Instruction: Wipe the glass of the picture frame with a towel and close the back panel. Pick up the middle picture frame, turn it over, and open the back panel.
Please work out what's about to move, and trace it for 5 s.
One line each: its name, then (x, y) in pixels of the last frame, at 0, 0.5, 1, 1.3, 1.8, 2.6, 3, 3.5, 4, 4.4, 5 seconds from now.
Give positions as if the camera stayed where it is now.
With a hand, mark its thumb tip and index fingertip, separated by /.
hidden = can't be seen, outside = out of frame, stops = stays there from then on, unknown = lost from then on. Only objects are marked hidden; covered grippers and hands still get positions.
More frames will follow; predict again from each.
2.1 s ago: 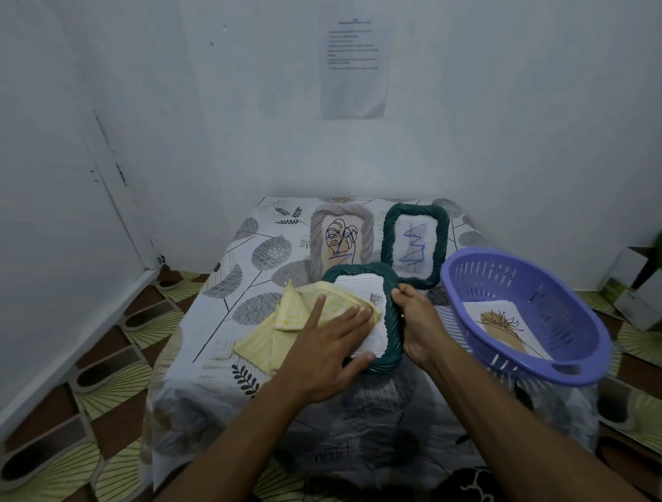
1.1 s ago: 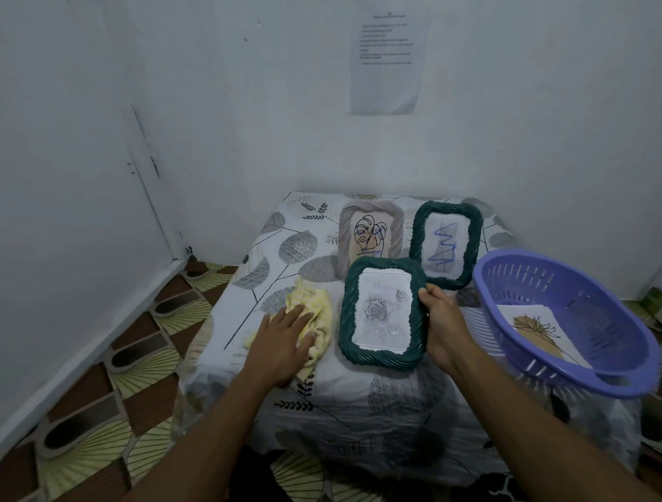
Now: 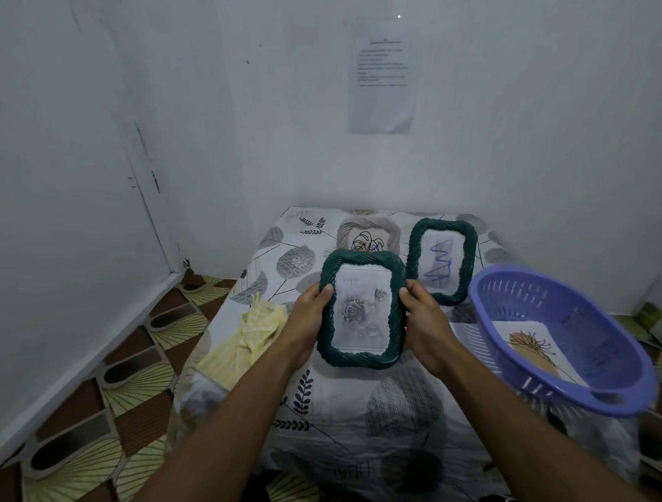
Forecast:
green picture frame: (361, 308) (308, 275) (296, 259) stops
grey picture frame: (368, 240) (368, 240) (368, 240) (368, 240) (368, 240) (368, 240) (368, 255) (381, 287) (387, 296) (408, 304) (382, 332)
brown cardboard back panel: hidden hidden hidden hidden hidden hidden hidden hidden hidden (396, 306) (378, 332)
paper with leaf drawing: (367, 241) (367, 241) (367, 241) (367, 241) (367, 241) (367, 241) (368, 256) (382, 286) (388, 294) hidden hidden
left hand: (333, 285)/(345, 281) (282, 260)/(295, 263) (274, 244)/(282, 251) (279, 244)/(289, 250) (326, 295)/(319, 276) (346, 326)/(334, 304) (346, 324)/(333, 305) (341, 282)/(340, 271) (364, 288)/(365, 290) (396, 293)/(393, 286) (350, 275)/(345, 267)
right hand: (398, 287)/(384, 281) (371, 335)/(374, 316) (370, 334)/(373, 314) (369, 335)/(373, 315) (370, 334)/(375, 315) (392, 240)/(405, 223) (398, 246)/(397, 239) (416, 270)/(412, 258) (414, 274)/(419, 262) (412, 261)/(417, 255) (409, 282)/(413, 279)

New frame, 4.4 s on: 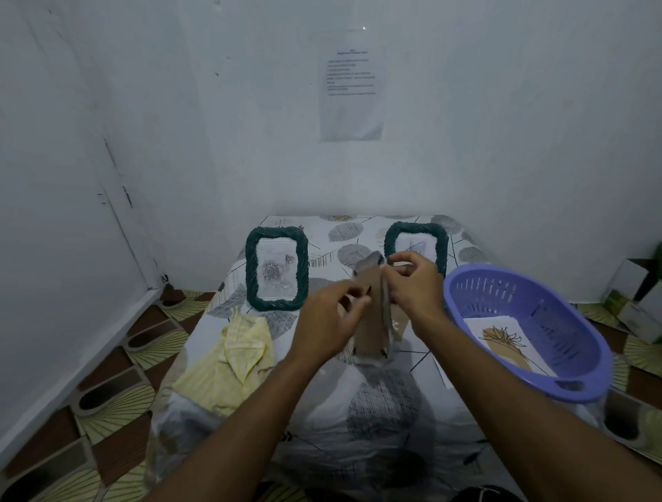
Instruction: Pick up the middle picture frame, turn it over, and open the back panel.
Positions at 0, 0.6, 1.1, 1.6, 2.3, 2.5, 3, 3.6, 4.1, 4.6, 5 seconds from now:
grey picture frame: (374, 308) (353, 337) (354, 343) (367, 327) (360, 297) (361, 297) (363, 301) (383, 335) (389, 347) (391, 347) (397, 349)
brown cardboard back panel: (369, 311) (353, 337) (354, 343) (367, 327) (359, 297) (361, 297) (363, 301) (382, 335) (388, 347) (393, 346) (398, 341)
left hand: (368, 297)/(365, 291) (323, 283)/(318, 275) (317, 290)/(321, 281) (323, 302)/(326, 288) (340, 328)/(319, 282) (336, 323)/(321, 281) (333, 328)/(322, 289) (343, 342)/(347, 338) (350, 350)/(349, 354) (386, 339)/(382, 328) (388, 330)/(387, 320)
right hand: (383, 265)/(387, 259) (381, 285)/(385, 283) (384, 291)/(385, 291) (407, 288)/(403, 281) (385, 327)/(399, 285) (386, 341)/(401, 286) (394, 336)/(402, 285) (426, 346)/(418, 315) (423, 355)/(422, 352) (423, 338)/(417, 320) (424, 333)/(418, 316)

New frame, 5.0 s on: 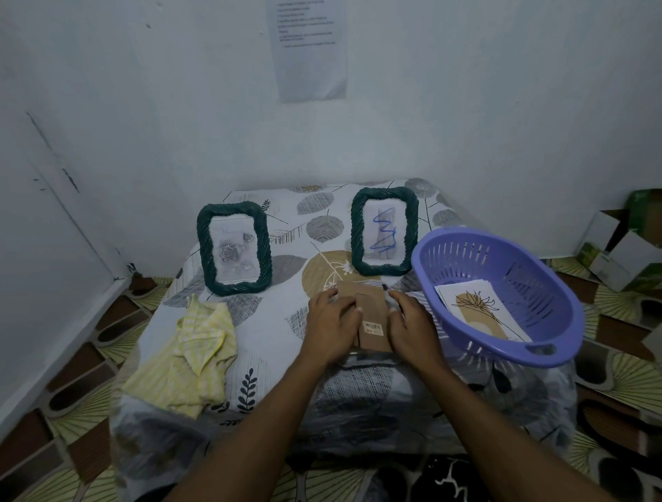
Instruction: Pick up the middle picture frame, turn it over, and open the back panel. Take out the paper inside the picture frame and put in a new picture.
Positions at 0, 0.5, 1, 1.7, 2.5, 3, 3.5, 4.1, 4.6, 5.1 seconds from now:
grey picture frame: (365, 325) (359, 327) (355, 328) stops
brown cardboard back panel: (367, 317) (337, 311) (267, 331) (261, 334) stops
paper with leaf drawing: hidden (364, 323) (364, 323) (352, 326) (347, 320) (370, 310) (440, 316) (435, 333) stops
paper with flower drawing: (481, 312) (481, 312) (481, 312) (481, 312) (481, 312) (481, 312) (481, 312) (481, 312) (458, 295) (467, 306)
purple plastic basket: (496, 296) (496, 296) (496, 296) (496, 296) (496, 296) (499, 295) (517, 290) (498, 295) (494, 295) (492, 296)
left hand: (356, 306)/(355, 296) (310, 303)/(313, 286) (259, 320)/(254, 309) (334, 318)/(324, 312) (328, 312)/(330, 294) (342, 303)/(342, 295) (406, 310)/(411, 306) (398, 287)/(400, 300) (436, 283)/(420, 263) (435, 281)/(419, 261)
right hand: (394, 306)/(388, 288) (390, 314)/(382, 301) (384, 319)/(381, 305) (387, 316)/(379, 305) (381, 314)/(373, 301) (426, 297)/(432, 274) (452, 273)/(453, 255) (428, 287)/(429, 287) (450, 306)/(469, 304) (464, 298)/(474, 300)

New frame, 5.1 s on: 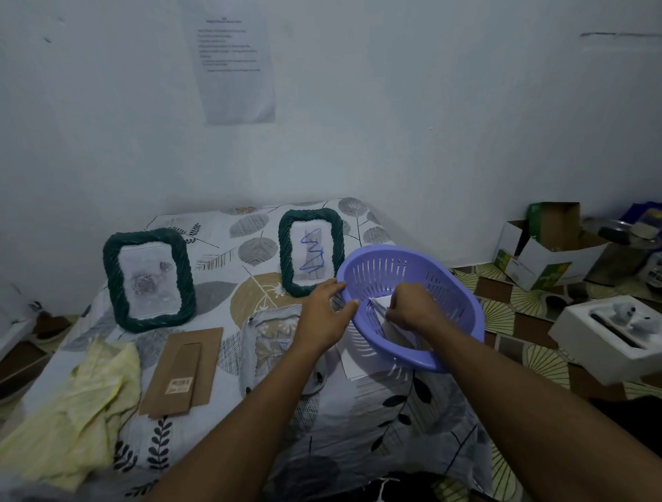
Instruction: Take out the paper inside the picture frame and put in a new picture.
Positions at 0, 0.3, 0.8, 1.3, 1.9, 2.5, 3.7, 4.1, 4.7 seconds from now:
paper with flower drawing: (391, 319) (403, 323) (305, 288) (277, 353) (272, 351) (273, 349) (276, 350) (276, 350) (270, 351)
left hand: (356, 299)/(342, 279) (356, 297)/(344, 279) (280, 281)/(280, 274) (261, 343)/(258, 331) (254, 345)/(252, 331) (255, 346)/(254, 332) (258, 347)/(249, 328) (257, 347)/(250, 331) (250, 350)/(249, 324)
right hand: (388, 312)/(396, 312) (387, 304)/(396, 312) (316, 267)/(320, 254) (291, 345)/(295, 332) (290, 341)/(292, 325) (294, 334)/(298, 322) stops

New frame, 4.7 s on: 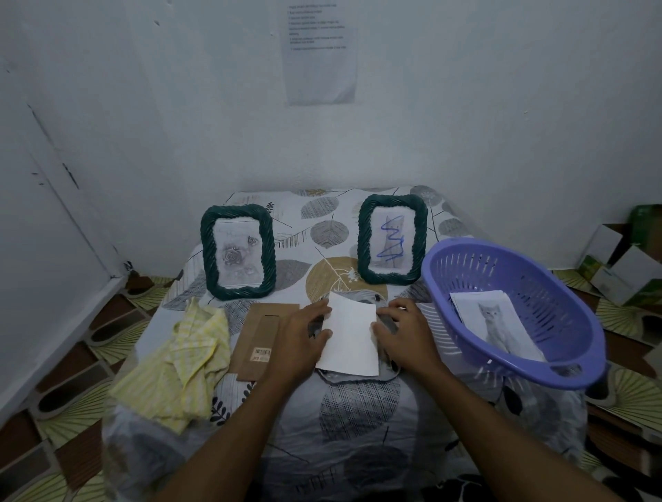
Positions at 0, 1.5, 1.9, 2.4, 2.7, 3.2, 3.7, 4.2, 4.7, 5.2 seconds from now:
brown cardboard back panel: (262, 342) (262, 342) (262, 342) (262, 342) (262, 342) (262, 342) (266, 339) (299, 313) (352, 322) (354, 335)
left hand: (329, 331)/(329, 306) (336, 328)/(331, 312) (344, 335)/(332, 323) (335, 332)/(332, 321) (335, 332)/(330, 319) (338, 332)/(332, 315) (275, 330)/(259, 329) (309, 295)/(291, 301) (325, 321)/(326, 296) (331, 334)/(327, 310)
right hand: (375, 322)/(378, 311) (379, 317)/(378, 315) (374, 319)/(375, 305) (376, 319)/(379, 304) (377, 320)/(378, 306) (377, 320)/(378, 304) (380, 316)/(380, 305) (368, 301)/(368, 288) (377, 311)/(374, 287) (375, 322)/(371, 302)

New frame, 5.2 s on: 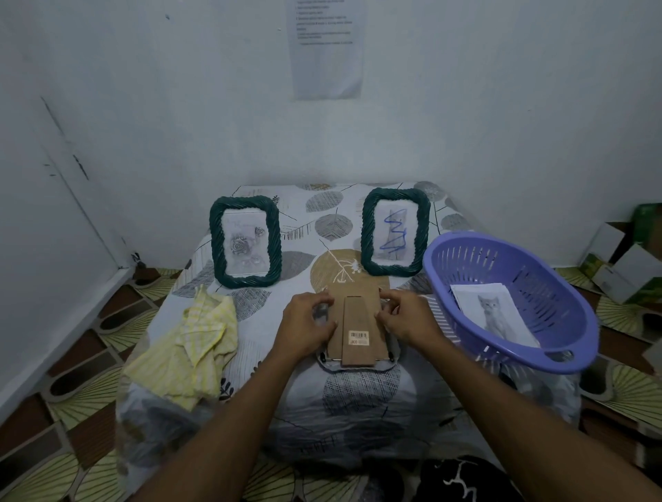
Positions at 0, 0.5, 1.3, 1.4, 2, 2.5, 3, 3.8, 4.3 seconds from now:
grey picture frame: (357, 328) (357, 330) (359, 330) (358, 330) (347, 319) stops
left hand: (334, 321)/(330, 298) (335, 328)/(331, 315) (336, 324)/(331, 300) (337, 323)/(332, 297) (327, 342)/(315, 325) (333, 360)/(319, 343) (331, 358)/(321, 343) (333, 358)/(321, 343) (360, 316)/(346, 303)
right hand: (377, 311)/(373, 292) (375, 317)/(375, 302) (376, 310)/(377, 292) (376, 310)/(376, 291) (375, 324)/(375, 310) (373, 350)/(382, 346) (371, 352)/(381, 347) (371, 351)/(374, 345) (395, 311)/(381, 304)

